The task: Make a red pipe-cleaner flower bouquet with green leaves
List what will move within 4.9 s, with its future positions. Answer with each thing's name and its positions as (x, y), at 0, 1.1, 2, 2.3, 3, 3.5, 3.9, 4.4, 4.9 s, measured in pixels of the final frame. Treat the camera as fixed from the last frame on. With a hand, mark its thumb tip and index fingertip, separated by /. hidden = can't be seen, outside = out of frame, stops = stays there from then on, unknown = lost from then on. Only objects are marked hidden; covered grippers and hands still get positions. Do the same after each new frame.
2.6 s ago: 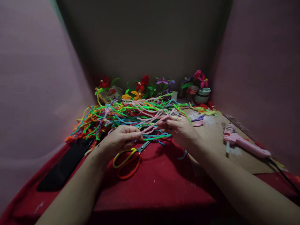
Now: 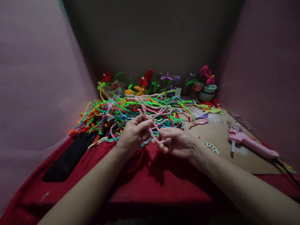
light pink pipe cleaner: (153, 130) (152, 124) (151, 125) (153, 127) (155, 126) (156, 128) (158, 131) (155, 135) (162, 126)
left hand: (153, 122)/(151, 120) (157, 127)/(157, 128) (156, 125)/(155, 127) (157, 126)/(156, 128) (156, 131)/(159, 129) (153, 136)/(157, 132) (153, 137)/(151, 142) (155, 134)/(151, 136) (162, 129)/(157, 136)
right hand: (160, 135)/(158, 135) (156, 131)/(157, 133) (153, 135)/(154, 138) (155, 133)/(155, 138) (158, 131)/(160, 135) (157, 132)/(158, 138) (158, 137)/(159, 143) (160, 137)/(157, 142) (160, 135)/(162, 143)

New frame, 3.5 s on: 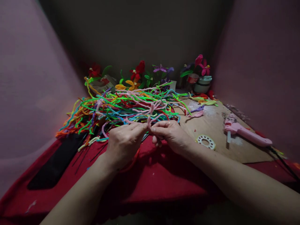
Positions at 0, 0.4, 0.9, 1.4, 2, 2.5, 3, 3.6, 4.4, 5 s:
light pink pipe cleaner: (150, 124) (152, 128) (149, 132) (156, 122) (151, 123) (150, 129) (150, 135) (152, 141) (155, 146) (155, 134)
left hand: (147, 133)/(151, 128) (147, 135)/(145, 139) (148, 131)/(144, 134) (155, 125)/(150, 133) (152, 126)/(148, 130) (150, 129)/(150, 133) (150, 129)/(149, 134) (153, 128)/(151, 133) (153, 133)/(154, 135) (154, 126)/(151, 127)
right hand: (150, 129)/(152, 134) (152, 134)/(153, 140) (153, 134)/(151, 140) (154, 131)/(156, 140) (151, 129)/(151, 135) (152, 127)/(151, 134) (149, 135)/(153, 143) (150, 136)/(154, 144) (152, 142)/(155, 148) (151, 133)/(155, 139)

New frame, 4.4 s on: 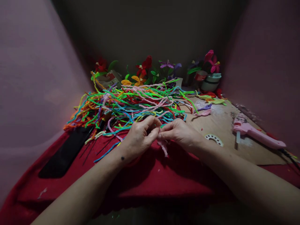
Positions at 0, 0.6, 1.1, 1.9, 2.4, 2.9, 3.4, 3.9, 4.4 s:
light pink pipe cleaner: (162, 142) (162, 130) (167, 122) (167, 122) (167, 122) (167, 122) (165, 125) (162, 126) (161, 127)
left hand: (160, 129)/(161, 131) (161, 122)/(158, 123) (167, 130)/(166, 132) (166, 129)/(165, 136) (160, 123)/(160, 128) (163, 130)/(167, 131) (161, 129)/(166, 130) (160, 132)/(160, 135) (155, 134)/(157, 138)
right hand: (159, 138)/(162, 144) (158, 129)/(162, 135) (165, 118)/(167, 124) (165, 118)/(167, 123) (166, 117)/(169, 122) (165, 120)/(166, 125) (162, 126)/(165, 130) (159, 130)/(164, 134) (158, 131)/(163, 131)

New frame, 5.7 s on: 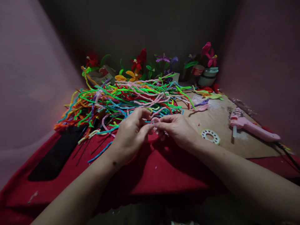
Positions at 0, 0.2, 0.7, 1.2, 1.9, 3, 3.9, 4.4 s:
light pink pipe cleaner: (155, 123) (156, 121) (157, 123) (159, 122) (154, 116) (153, 115) (157, 117) (159, 124)
left hand: (155, 126)/(153, 119) (157, 127)/(153, 124) (159, 126)/(154, 128) (163, 132)/(158, 127) (156, 120)/(154, 125) (158, 120)/(154, 126) (156, 123)/(156, 121) (160, 131)/(158, 132)
right hand: (154, 123)/(157, 131) (156, 121)/(156, 129) (155, 125)/(158, 132) (157, 119)/(159, 125) (156, 121)/(156, 125) (158, 119)/(155, 122) (156, 121)/(158, 126) (160, 115)/(160, 122)

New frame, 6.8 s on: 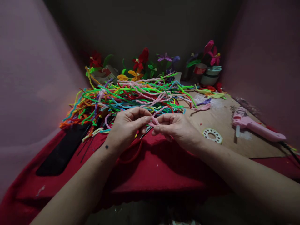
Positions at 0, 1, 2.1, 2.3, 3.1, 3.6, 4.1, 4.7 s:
light pink pipe cleaner: (154, 122) (155, 125) (156, 124) (155, 126) (154, 123) (153, 125) (154, 122) (161, 117)
left hand: (153, 119)/(153, 119) (156, 122)/(154, 126) (157, 124)/(154, 126) (155, 123)/(152, 127) (158, 124)/(155, 126) (157, 125)/(154, 127) (158, 125)/(156, 120) (163, 125)/(160, 125)
right hand: (152, 128)/(151, 128) (154, 127)/(155, 132) (156, 126)/(158, 134) (154, 125)/(156, 131) (153, 126)/(158, 129) (151, 131)/(153, 133) (153, 130)/(154, 130) (159, 121)/(162, 120)

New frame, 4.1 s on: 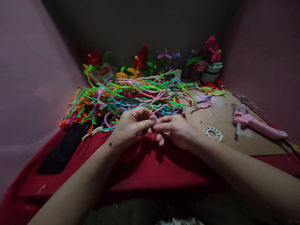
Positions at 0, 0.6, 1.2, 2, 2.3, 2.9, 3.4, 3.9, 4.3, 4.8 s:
light pink pipe cleaner: (154, 120) (161, 115) (160, 116) (161, 118) (161, 119) (160, 120) (159, 119) (159, 120) (161, 116) (161, 115)
left hand: (158, 123)/(156, 118) (163, 123)/(159, 123) (159, 123)/(156, 126) (155, 123)/(157, 125) (155, 124)/(158, 127) (158, 129)/(158, 130) (160, 124)/(158, 127) (161, 124)/(158, 129) (160, 122)/(157, 126) (157, 124)/(159, 126)
right hand: (153, 128)/(153, 128) (158, 119)/(162, 118) (157, 119)/(159, 120) (157, 121)/(160, 124) (156, 121)/(159, 125) (155, 122)/(159, 126) (157, 123)/(157, 126) (161, 112)/(162, 121) (157, 117)/(158, 122) (157, 119)/(160, 121)

